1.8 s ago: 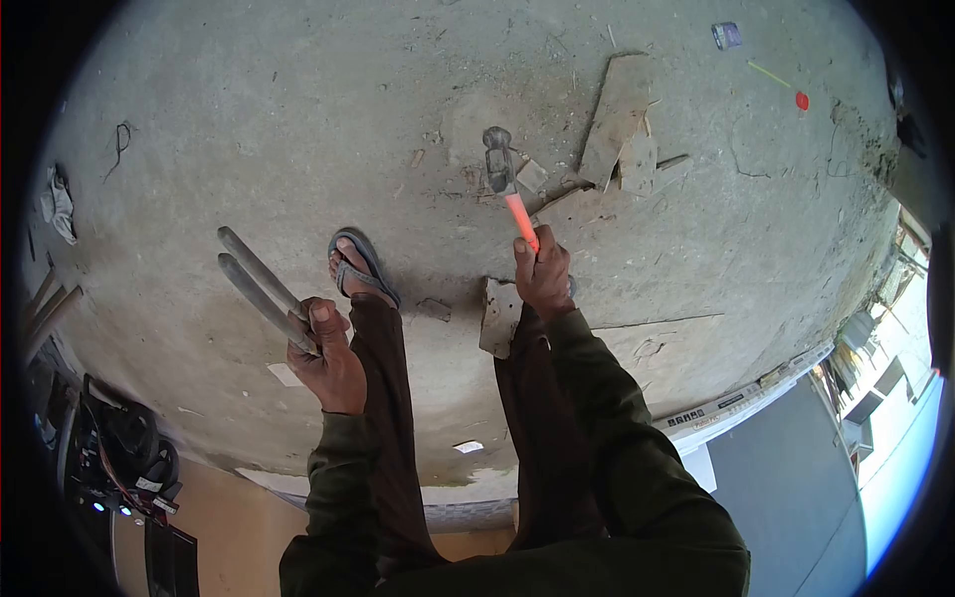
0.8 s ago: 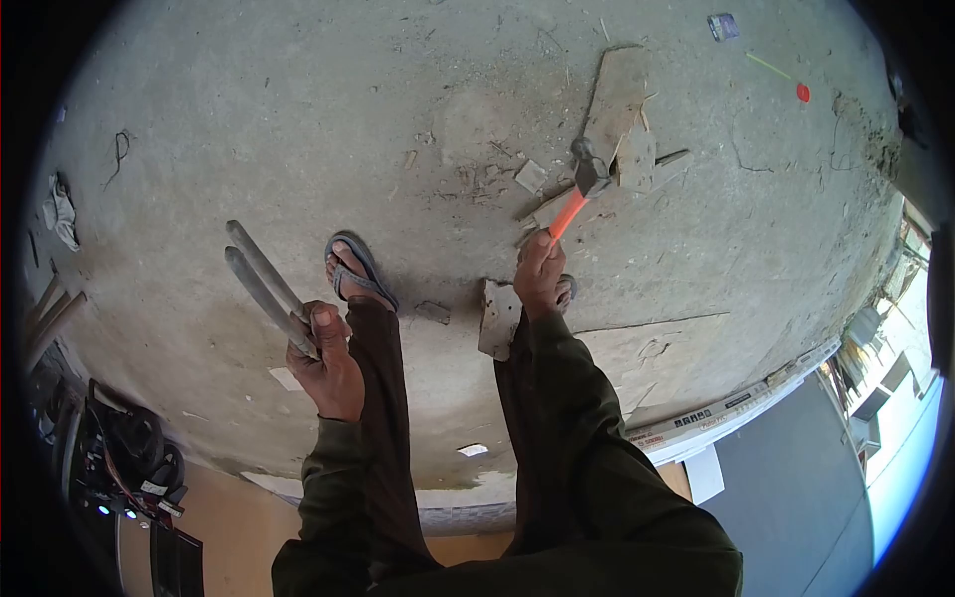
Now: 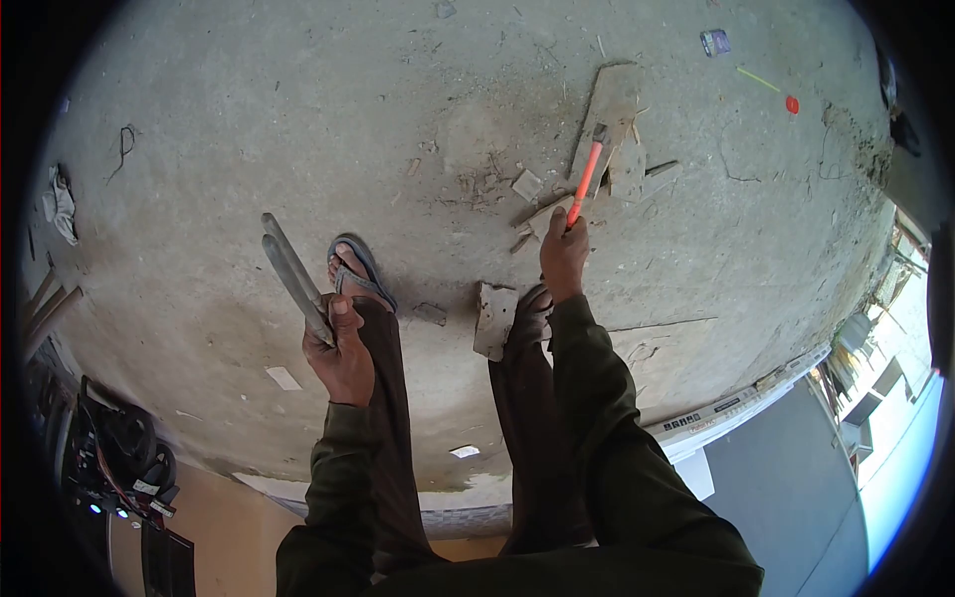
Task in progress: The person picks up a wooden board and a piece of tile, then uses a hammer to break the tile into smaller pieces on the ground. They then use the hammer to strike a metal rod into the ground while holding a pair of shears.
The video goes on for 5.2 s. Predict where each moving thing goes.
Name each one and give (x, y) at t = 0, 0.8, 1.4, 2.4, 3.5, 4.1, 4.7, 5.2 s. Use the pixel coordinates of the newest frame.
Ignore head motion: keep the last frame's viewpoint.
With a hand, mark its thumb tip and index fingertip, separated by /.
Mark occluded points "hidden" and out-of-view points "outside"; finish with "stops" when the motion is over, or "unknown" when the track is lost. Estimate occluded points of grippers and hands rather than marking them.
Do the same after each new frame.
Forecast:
hammer with orange handle: (579, 199) (461, 261) (507, 276) (553, 176) (533, 251) (529, 254) (540, 217) (496, 183)
long-handled metal pincers: (301, 287) (271, 290) (269, 296) (268, 285) (293, 250) (283, 246) (270, 244) (283, 250)
left hand: (338, 299)/(346, 306) (302, 301)/(318, 308) (304, 308)/(319, 316) (304, 288)/(321, 298) (336, 261)/(347, 284) (325, 256)/(340, 281) (311, 253)/(328, 278) (325, 263)/(338, 284)
right hand: (557, 211)/(561, 226) (488, 279)/(502, 271) (528, 290)/(545, 280) (567, 197)/(583, 197) (540, 247)/(512, 245) (537, 236)/(511, 237) (539, 213)/(511, 226) (496, 178)/(475, 202)

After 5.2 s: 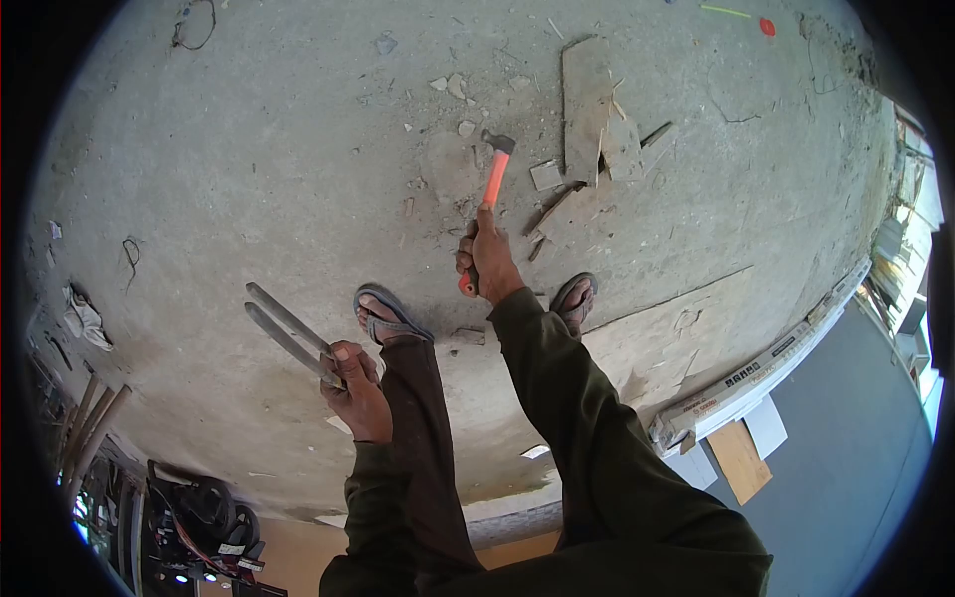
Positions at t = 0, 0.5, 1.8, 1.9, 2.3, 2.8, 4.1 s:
hammer with orange handle: (486, 209) (412, 218) (347, 375) (345, 375) (339, 371) (357, 362) (366, 361)
long-handled metal pincers: (298, 342) (284, 352) (272, 360) (271, 358) (268, 354) (292, 333) (303, 328)
left hand: (338, 346)/(358, 357) (314, 357)/(337, 362) (324, 350)/(333, 353) (321, 351)/(329, 356) (320, 353)/(332, 360) (348, 340)/(358, 346) (353, 335)/(362, 340)
right hand: (485, 204)/(472, 234) (433, 236)/(448, 226) (442, 223)/(449, 202) (488, 180)/(490, 164) (498, 165)/(495, 164) (500, 157)/(494, 156) (487, 159)/(480, 147)

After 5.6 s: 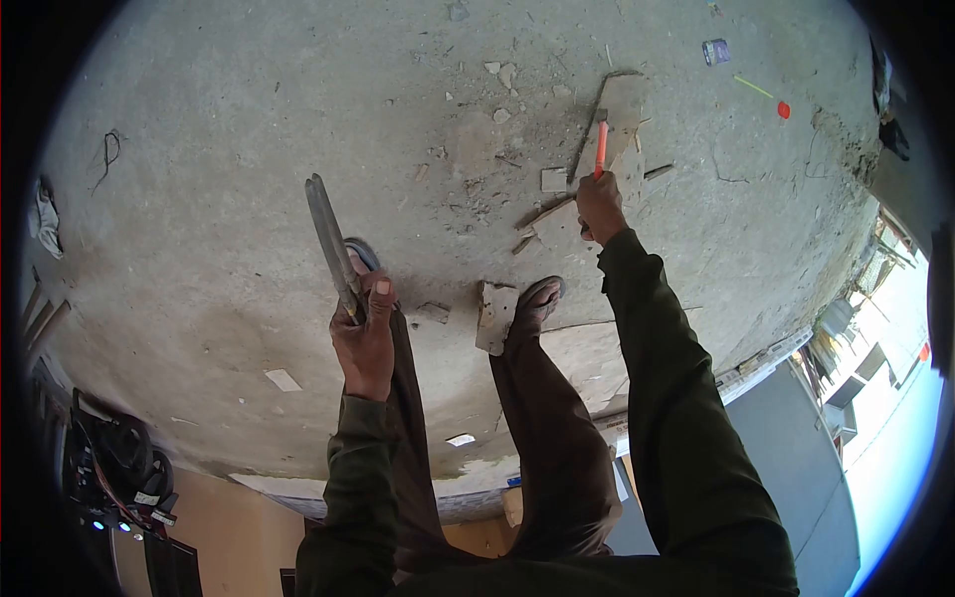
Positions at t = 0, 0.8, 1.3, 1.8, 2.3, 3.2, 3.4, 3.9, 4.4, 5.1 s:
hammer with orange handle: (598, 175) (557, 248) (547, 240) (498, 238) (541, 279) (531, 276) (512, 205) (511, 220) (513, 250) (545, 262)
long-handled metal pincers: (339, 258) (364, 253) (374, 253) (379, 257) (365, 253) (359, 251) (370, 259) (332, 265) (327, 263) (377, 254)
left hand: (384, 281)/(385, 279) (406, 281)/(407, 280) (412, 280)/(413, 281) (423, 286)/(421, 288) (404, 280)/(409, 287) (396, 279)/(404, 293) (404, 286)/(410, 298) (370, 290)/(381, 297) (366, 289)/(377, 299) (413, 280)/(414, 291)
right hand: (573, 187)/(573, 197) (530, 235)/(526, 246) (528, 234)/(524, 242) (491, 241)/(489, 240) (522, 251)/(524, 256) (509, 260)/(511, 261) (492, 214)/(489, 215) (520, 237)/(531, 230) (531, 256)/(537, 245) (537, 258)/(519, 262)

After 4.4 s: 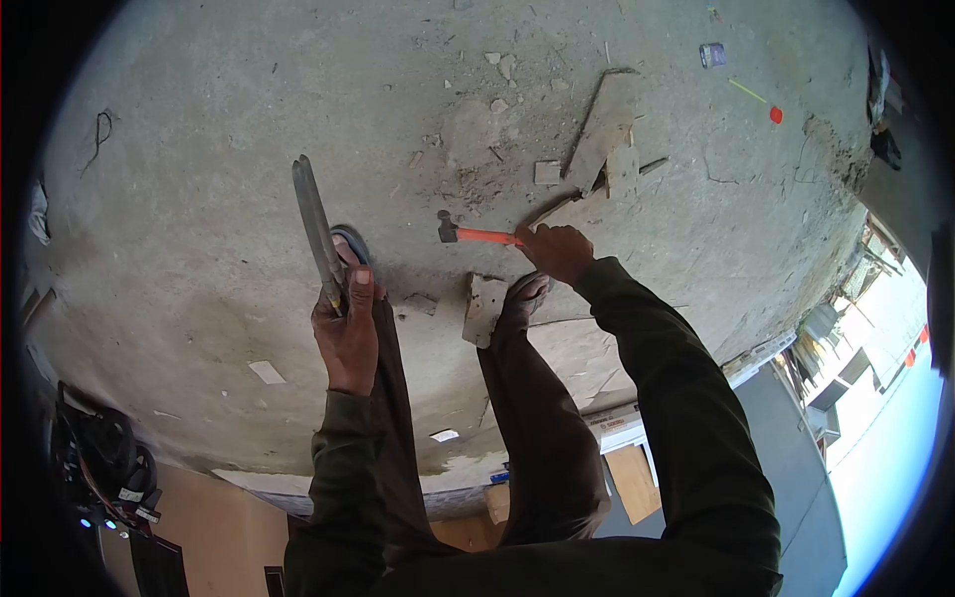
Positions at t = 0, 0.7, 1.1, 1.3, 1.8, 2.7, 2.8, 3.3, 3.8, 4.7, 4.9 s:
hammer with orange handle: (507, 239) (538, 253) (508, 231) (486, 214) (498, 224) (517, 241) (500, 239) (525, 201) (523, 198) (528, 150) (542, 154)
long-handled metal pincers: (322, 242) (374, 235) (401, 225) (404, 227) (372, 224) (363, 237) (357, 244) (341, 249) (346, 244) (328, 252) (322, 253)
left hand: (362, 269)/(372, 281) (411, 262)/(410, 275) (435, 262)/(429, 273) (437, 263)/(431, 273) (413, 255)/(406, 266) (399, 266)/(401, 283) (397, 273)/(400, 288) (383, 281)/(388, 290) (388, 273)/(395, 289) (364, 275)/(376, 296) (358, 272)/(375, 294)
right hand: (525, 245)/(531, 234) (531, 248)/(513, 251) (511, 228)/(489, 233) (488, 210)/(466, 221) unknown

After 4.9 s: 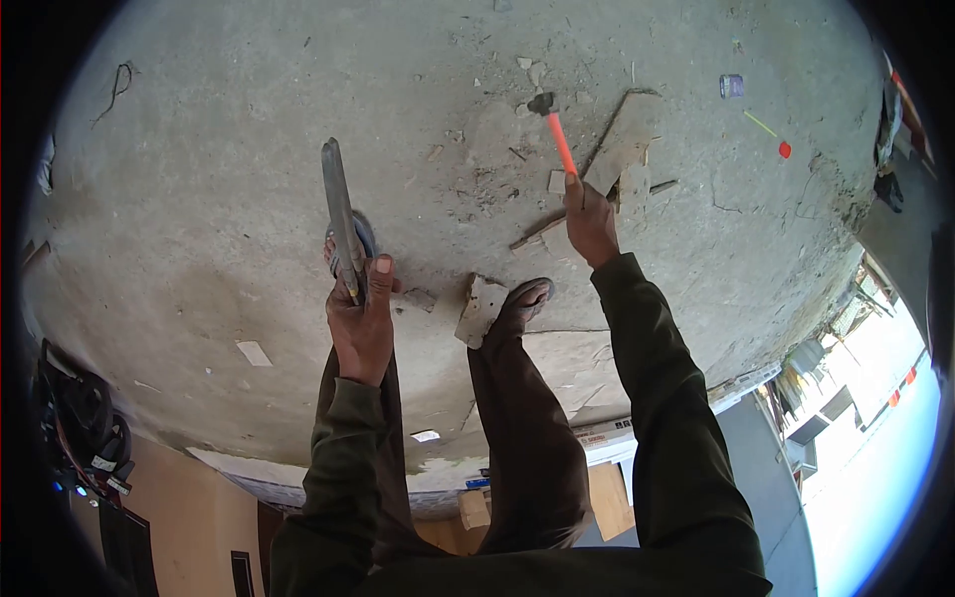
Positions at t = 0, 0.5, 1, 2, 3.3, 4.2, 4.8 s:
hammer with orange handle: (567, 161) (604, 199) (588, 200) (419, 267) (394, 279) (473, 346) (413, 275)
long-handled metal pincers: (345, 228) (354, 225) (371, 220) (335, 229) (331, 214) (493, 346) (598, 201)
left hand: (381, 252)/(392, 278) (391, 254)/(399, 278) (411, 257)/(414, 273) (411, 251)/(404, 259) (391, 250)/(387, 262) (467, 367)/(461, 332) (441, 310)/(410, 283)
right hand: (569, 182)/(571, 199) (604, 193)/(581, 213) (592, 192)/(576, 219) (439, 296)/(451, 293) (521, 174)/(530, 166) (510, 351)/(504, 326) (611, 225)/(604, 208)

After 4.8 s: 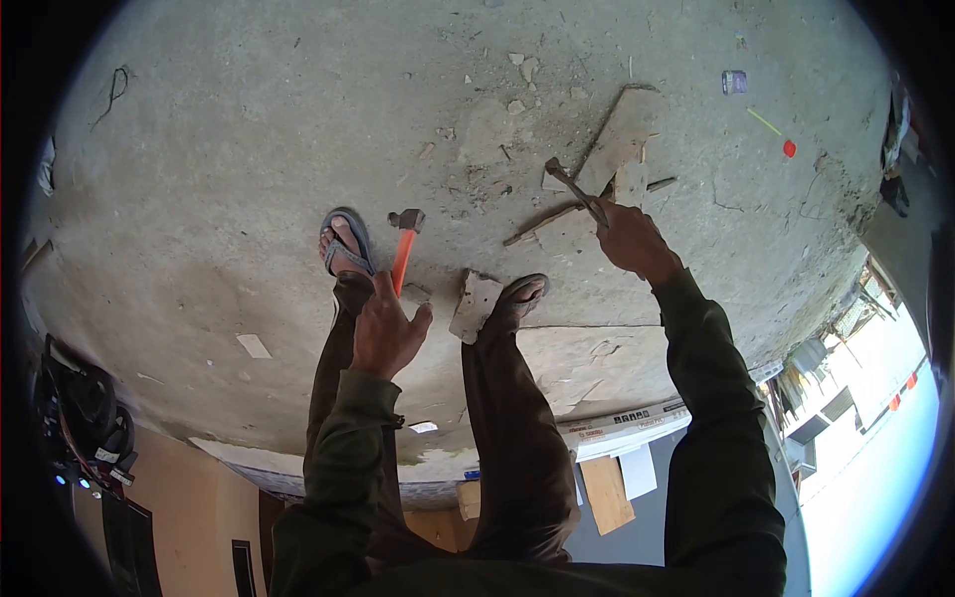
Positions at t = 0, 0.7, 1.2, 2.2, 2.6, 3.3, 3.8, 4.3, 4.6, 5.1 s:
hammer with orange handle: (398, 276) (377, 272) (380, 268) (399, 254) (380, 260) (388, 263) (374, 242) (369, 274) (370, 265) (375, 233)
long-handled metal pincers: (586, 201) (527, 157) (532, 173) (501, 191) (503, 191) (512, 186) (506, 187) (512, 169) (505, 184) (499, 191)
left hand: (425, 311)/(395, 284) (405, 301)/(373, 279) (409, 298)/(375, 275) (428, 284)/(392, 257) (412, 287)/(374, 262) (416, 293)/(382, 270) (401, 280)/(369, 256) (392, 308)/(362, 285) (396, 296)/(367, 274) (401, 268)/(367, 244)
right hand: (599, 226)/(593, 208) (535, 167)/(541, 166) (531, 192)/(541, 202) (492, 201)/(494, 211) (496, 207)/(503, 211) (509, 206)/(513, 209) (499, 203)/(503, 206) (513, 202)/(516, 204) (501, 213)/(504, 214) (494, 204)/(497, 209)

